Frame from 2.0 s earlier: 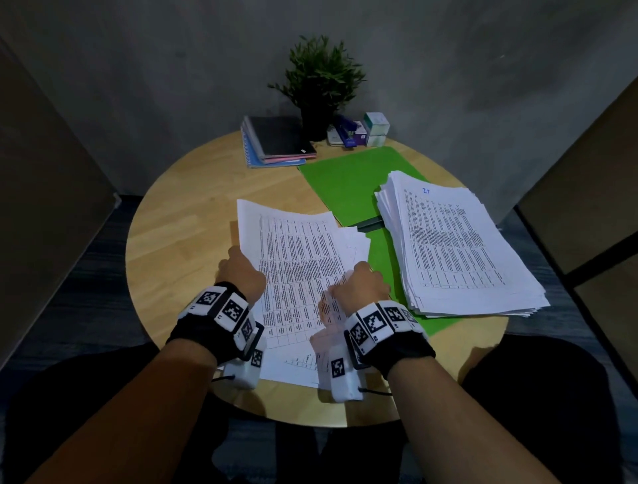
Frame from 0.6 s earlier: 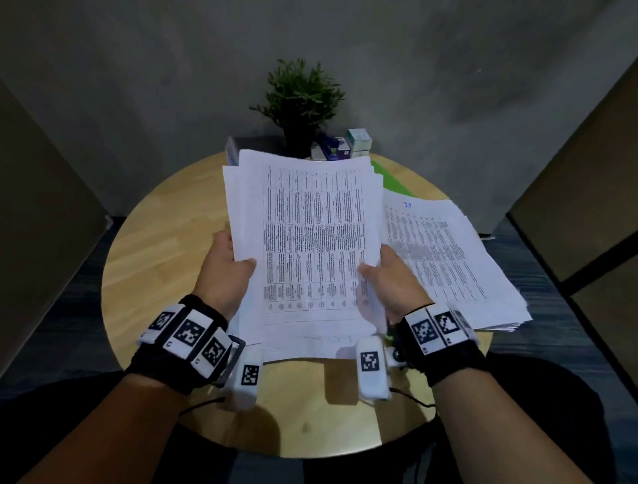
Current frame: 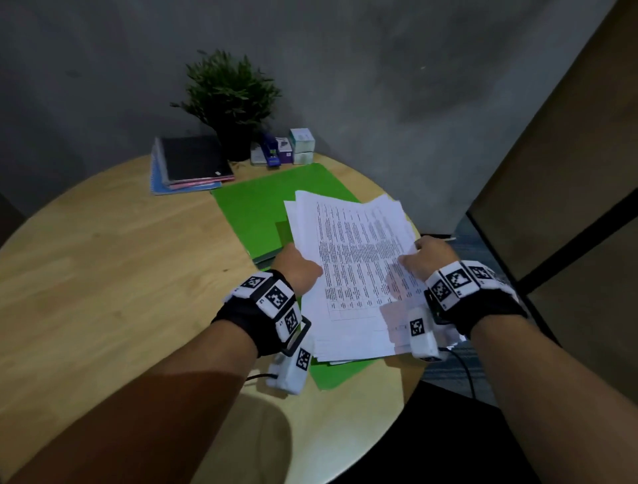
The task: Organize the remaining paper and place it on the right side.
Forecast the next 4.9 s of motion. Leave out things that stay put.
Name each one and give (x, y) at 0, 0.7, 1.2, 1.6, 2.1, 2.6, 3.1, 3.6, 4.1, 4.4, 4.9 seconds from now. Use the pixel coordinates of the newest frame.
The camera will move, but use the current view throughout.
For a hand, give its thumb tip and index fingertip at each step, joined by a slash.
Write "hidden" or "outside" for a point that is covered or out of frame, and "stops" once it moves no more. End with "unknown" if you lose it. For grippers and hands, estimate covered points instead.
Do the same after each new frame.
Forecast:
thin stack of printed sheets: (357, 269) (360, 270) (366, 268) (379, 248) (271, 237) (132, 316) (124, 308) (109, 258) (132, 292) (136, 306) (130, 310)
left hand: (317, 270)/(311, 258) (303, 268)/(317, 258) (311, 269)/(332, 271) (353, 247)/(345, 231) (198, 261)/(188, 213) (2, 342)/(12, 252) (4, 328)/outside outside (25, 296)/(5, 254) (31, 326)/outside (3, 326)/outside
right hand: (400, 260)/(413, 255) (383, 268)/(411, 274) (386, 269)/(418, 270) (409, 260)/(418, 267) (329, 255)/(337, 211) (188, 300)/(224, 248) (198, 265)/(233, 209) (198, 226)/(229, 185) (208, 261)/(209, 236) (201, 286)/(237, 236) (197, 304)/(222, 252)

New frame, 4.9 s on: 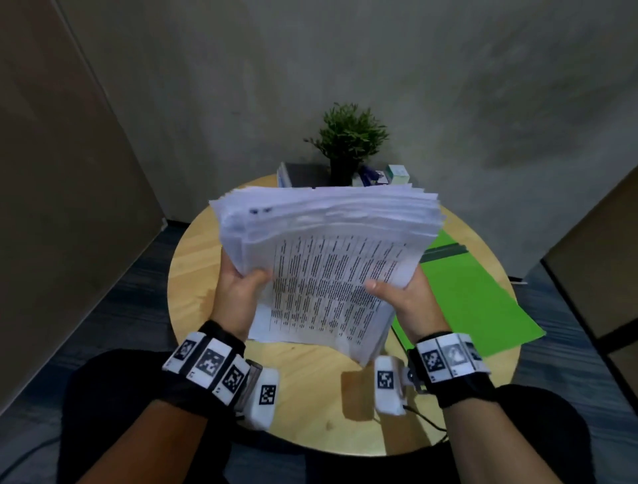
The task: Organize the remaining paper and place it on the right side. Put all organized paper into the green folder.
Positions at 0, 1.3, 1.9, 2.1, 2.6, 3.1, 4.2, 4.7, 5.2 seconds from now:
thin stack of printed sheets: (325, 279) (327, 273) (327, 299) (327, 293) (327, 295) (338, 260) (369, 233) (353, 275) (347, 287)
left hand: (269, 273)/(258, 233) (256, 258)/(245, 233) (261, 290)/(250, 267) (256, 289)/(246, 257) (262, 290)/(245, 253) (300, 232)/(302, 199) (304, 233)/(288, 209) (290, 234)/(273, 204) (282, 238)/(260, 218)
right hand: (367, 283)/(376, 252) (407, 256)/(410, 237) (395, 294)/(401, 272) (402, 288)/(407, 259) (402, 281)/(416, 253) (406, 285)/(445, 221) (412, 252)/(418, 223) (398, 264)/(408, 237) (390, 290)/(396, 268)

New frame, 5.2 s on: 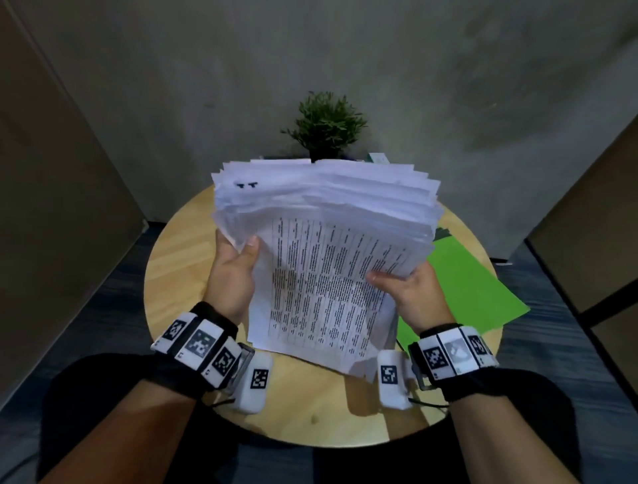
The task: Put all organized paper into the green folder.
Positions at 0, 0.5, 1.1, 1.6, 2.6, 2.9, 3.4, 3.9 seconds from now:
thin stack of printed sheets: (324, 279) (387, 264) (481, 240) (393, 266) (384, 224) (368, 283) (362, 293) (361, 291)
green folder: (467, 284) (370, 280) (337, 279) (239, 279) stops

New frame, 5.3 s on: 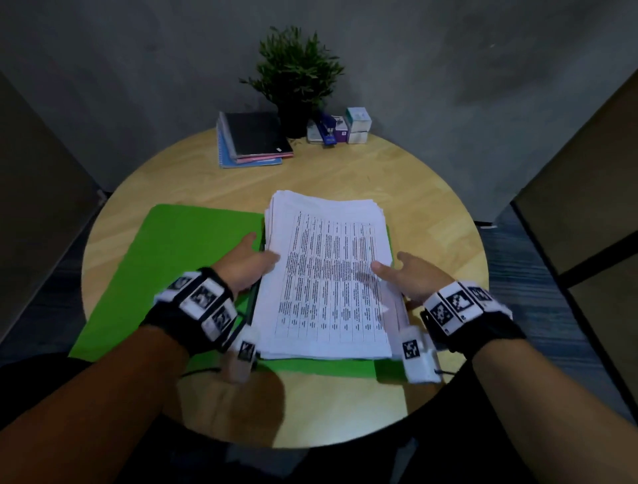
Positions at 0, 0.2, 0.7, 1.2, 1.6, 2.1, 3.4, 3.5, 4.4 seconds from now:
green folder: (204, 259) (204, 259) (204, 259) (207, 294) (174, 273) (312, 279) (334, 300) (335, 300) (360, 194)
left hand: (278, 253)/(252, 232) (305, 321)/(279, 274) (242, 294)/(218, 274) (127, 312)/(101, 310) (94, 263)/(80, 251) (296, 263)/(293, 244) (273, 384)/(301, 293) (272, 379)/(303, 294) (334, 255)/(336, 207)
right hand: (374, 262)/(395, 262) (359, 292)/(394, 308) (358, 296)/(392, 276) (259, 285)/(262, 263) (266, 287)/(268, 269) (376, 267)/(386, 252) (367, 384)/(386, 307) (367, 387)/(385, 301) (396, 246)/(409, 224)

